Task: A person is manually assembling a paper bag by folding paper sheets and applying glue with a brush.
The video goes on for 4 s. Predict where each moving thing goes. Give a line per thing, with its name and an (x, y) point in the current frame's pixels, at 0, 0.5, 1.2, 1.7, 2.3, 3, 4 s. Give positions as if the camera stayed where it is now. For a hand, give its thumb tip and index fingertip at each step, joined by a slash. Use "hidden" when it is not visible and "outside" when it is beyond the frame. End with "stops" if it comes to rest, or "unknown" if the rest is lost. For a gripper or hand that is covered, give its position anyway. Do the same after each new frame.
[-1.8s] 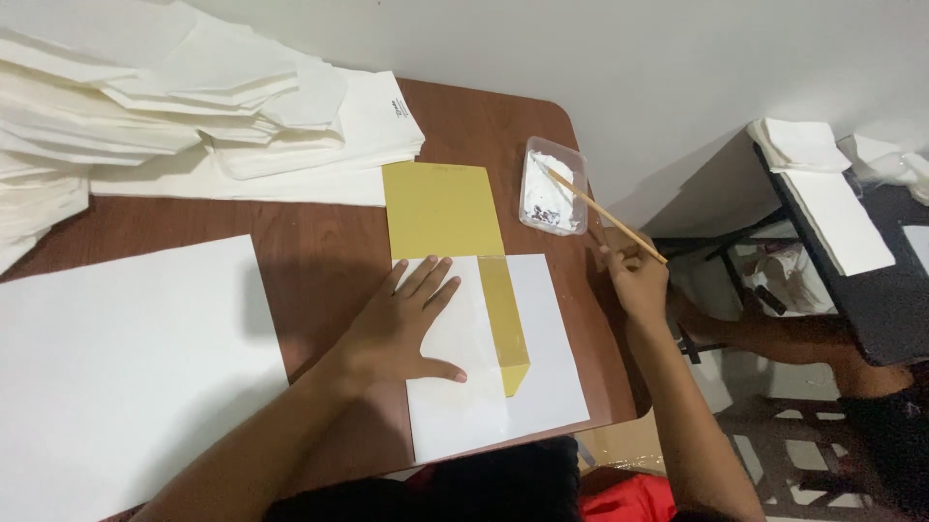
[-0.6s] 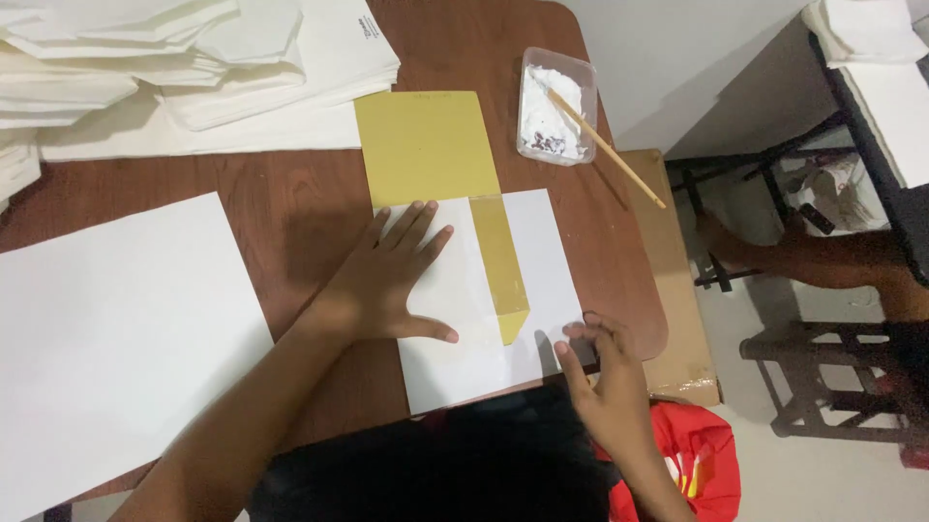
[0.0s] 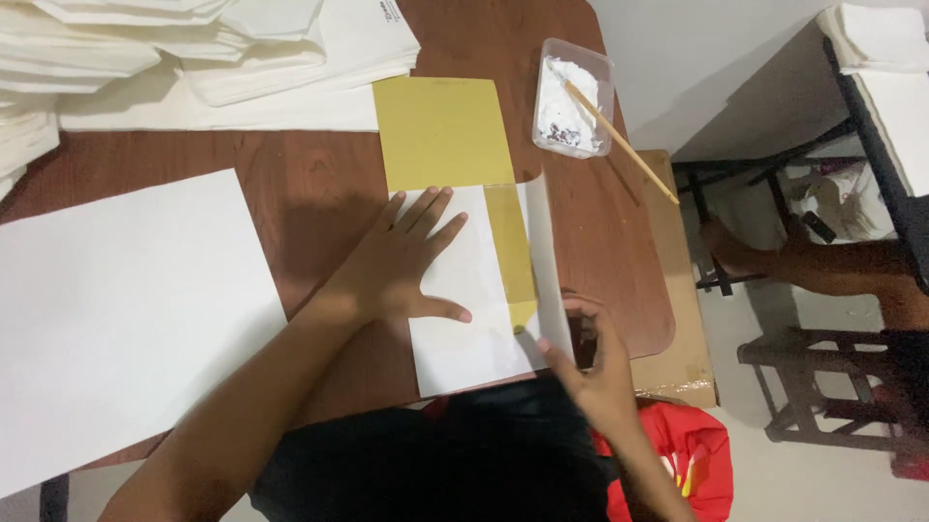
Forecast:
left hand: (468, 326)/(464, 217) (466, 327)/(463, 218) (470, 330)/(461, 213) (468, 331)/(462, 213) (470, 331)/(462, 213) (470, 329)/(461, 213) (448, 231)/(456, 206)
right hand: (545, 343)/(566, 308) (548, 349)/(542, 314) (514, 352)/(505, 314) (511, 355)/(500, 316) (508, 359)/(493, 317) (500, 423)/(487, 337) (499, 244)/(489, 202)

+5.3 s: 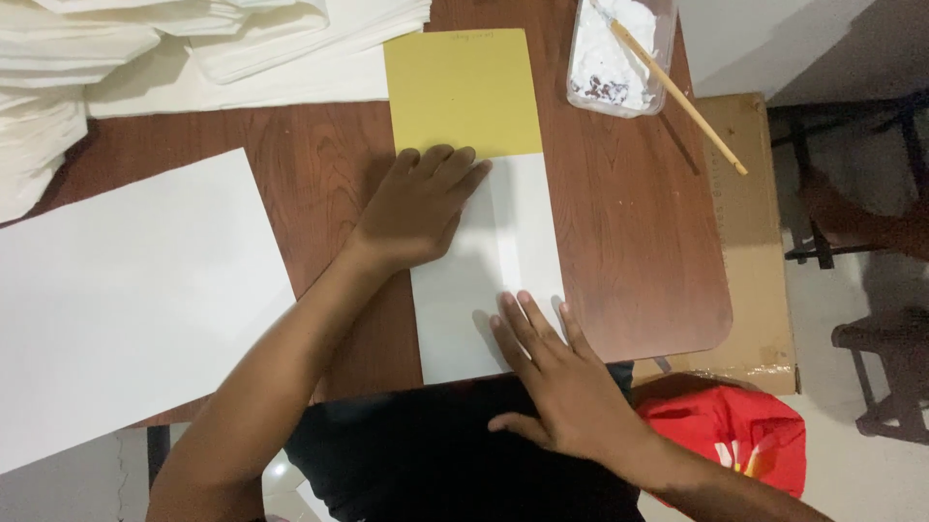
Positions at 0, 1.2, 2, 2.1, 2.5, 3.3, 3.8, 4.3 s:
white paper sheet folded into a bag: (485, 267) (488, 268) (488, 263) (488, 264) (487, 265) (488, 269) (487, 282) (483, 286)
yellow cardboard template: (463, 91) (463, 91) (463, 91) (463, 91) (463, 91) (463, 91) (468, 109) (466, 123)
left hand: (457, 203)/(483, 167) (463, 201)/(469, 180) (478, 399)/(493, 313) (472, 382)/(483, 323) (471, 353)/(489, 331) (468, 339)/(493, 291) (476, 336)/(483, 287) (489, 310)/(488, 298)
right hand: (482, 425)/(490, 319) (494, 367)/(493, 288) (541, 368)/(548, 331) (544, 363)/(549, 328) (550, 359)/(540, 329) (545, 346)/(537, 296) (526, 322)/(525, 276) (517, 337)/(508, 290)

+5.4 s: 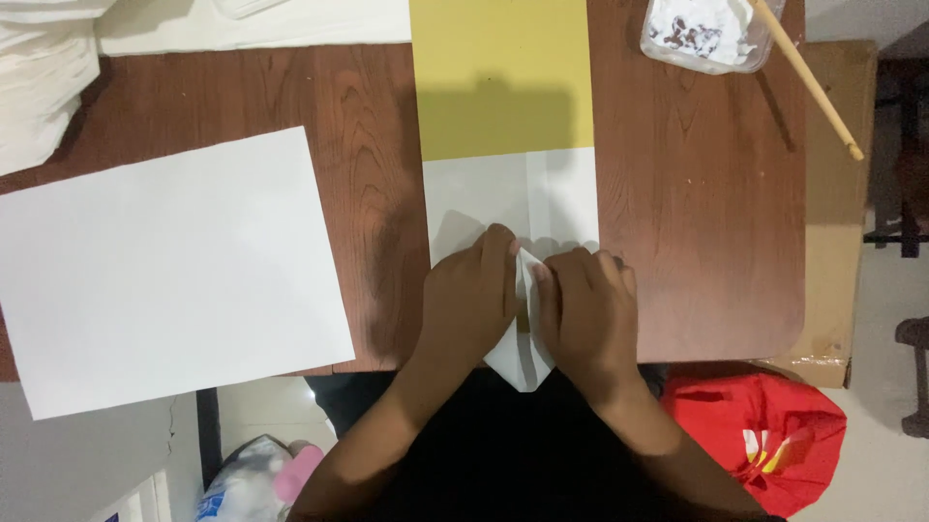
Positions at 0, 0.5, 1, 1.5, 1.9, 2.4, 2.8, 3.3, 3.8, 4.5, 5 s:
wooden glue brush: (801, 67) (801, 67) (801, 67) (801, 67) (801, 67) (801, 67) (801, 67) (801, 67) (801, 67) (801, 67) (880, 14)
yellow cardboard template: (504, 74) (498, 93) (493, 123) stops
left hand: (510, 246)/(507, 251) (496, 314)/(507, 262) (505, 331)/(515, 259) (519, 337)/(516, 243) (528, 376)/(516, 232) (525, 366)/(518, 229) (523, 363)/(502, 214) (503, 318)/(500, 218) (495, 267)/(514, 209) (482, 241)/(513, 214) (504, 233)/(512, 220)
right hand: (538, 265)/(545, 275) (535, 251)/(543, 257) (533, 244)/(543, 247) (532, 341)/(531, 301) (519, 371)/(530, 287) (524, 345)/(536, 280) (514, 358)/(530, 267) (529, 308)/(520, 250) (503, 401)/(523, 305) (536, 421)/(536, 361) (918, 102)/outside

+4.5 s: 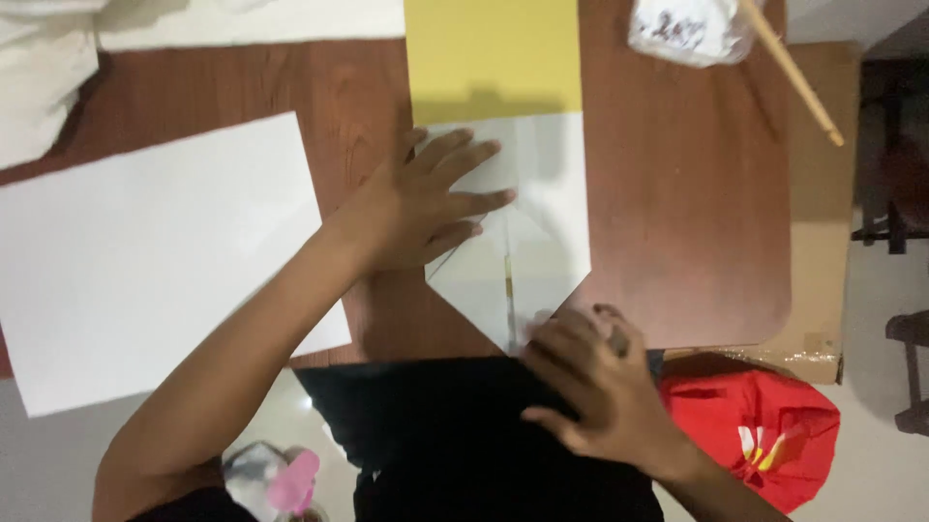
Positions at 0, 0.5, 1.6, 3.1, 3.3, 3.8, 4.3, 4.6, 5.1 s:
wooden glue brush: (780, 55) outside outside (607, 47) (572, 31) (591, 40) (591, 30) (596, 25) (625, 33)
left hand: (476, 226)/(506, 198) (497, 217)/(505, 205) (475, 249)/(498, 203) (459, 268)/(495, 203) stops
right hand: (531, 400)/(531, 341) (889, 80)/outside outside (658, 24)/(645, 57) (607, 42)/(603, 77) (637, 38)/(633, 72) (622, 46)/(619, 85) (620, 43)/(617, 85) (657, 39)/(646, 77)

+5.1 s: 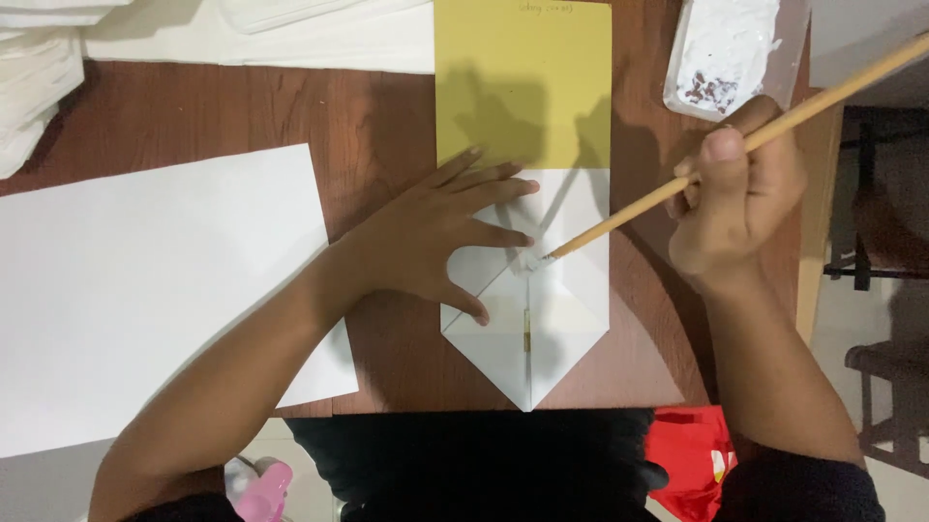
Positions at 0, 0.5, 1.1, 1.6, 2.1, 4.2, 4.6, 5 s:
wooden glue brush: (733, 154) (764, 249) (772, 294) (771, 328) (726, 346) (841, 168) outside outside
left hand: (489, 326)/(530, 250) (489, 324)/(527, 259) (491, 323)/(529, 259) (491, 323)/(528, 259) (488, 325)/(527, 261) (489, 325)/(524, 261) (490, 333)/(533, 260) (478, 344)/(529, 250)
right hand: (731, 133)/(706, 160) (750, 241)/(734, 258) (739, 280)/(710, 288) (679, 311)/(670, 315) (656, 326)/(678, 326) outside outside outside

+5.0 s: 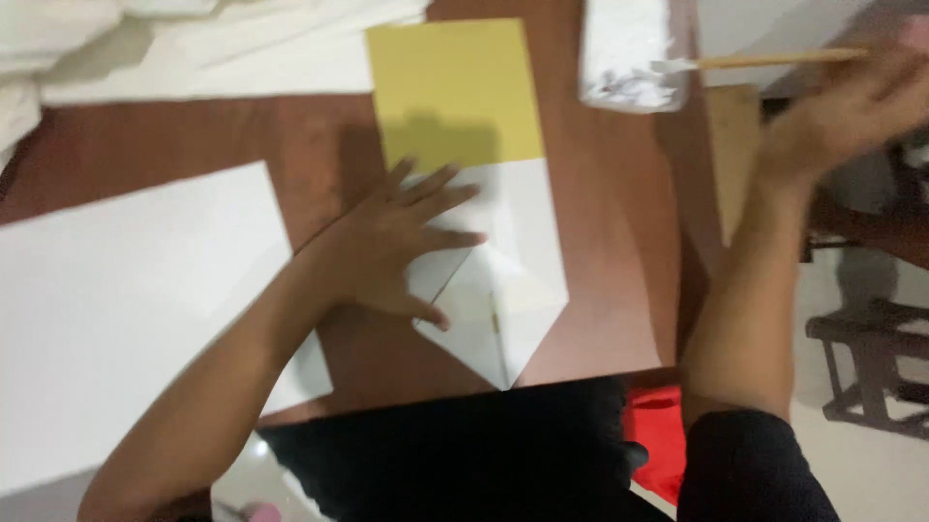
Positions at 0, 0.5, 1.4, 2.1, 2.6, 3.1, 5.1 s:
wooden glue brush: (798, 57) (747, 225) (617, 439) (614, 442) (624, 445) (629, 448) (746, 346)
left hand: (441, 333)/(479, 240) (430, 335)/(472, 244) (437, 330)/(479, 238) (443, 329)/(481, 236) (443, 330)/(482, 236) (444, 329)/(483, 235) (444, 327)/(487, 217)
right hand: (911, 40)/(906, 18) (847, 216)/(837, 246) (668, 465)/(675, 459) (660, 463)/(645, 449) (671, 466)/(660, 450) (693, 495)/(686, 466) (858, 397)/(817, 395)

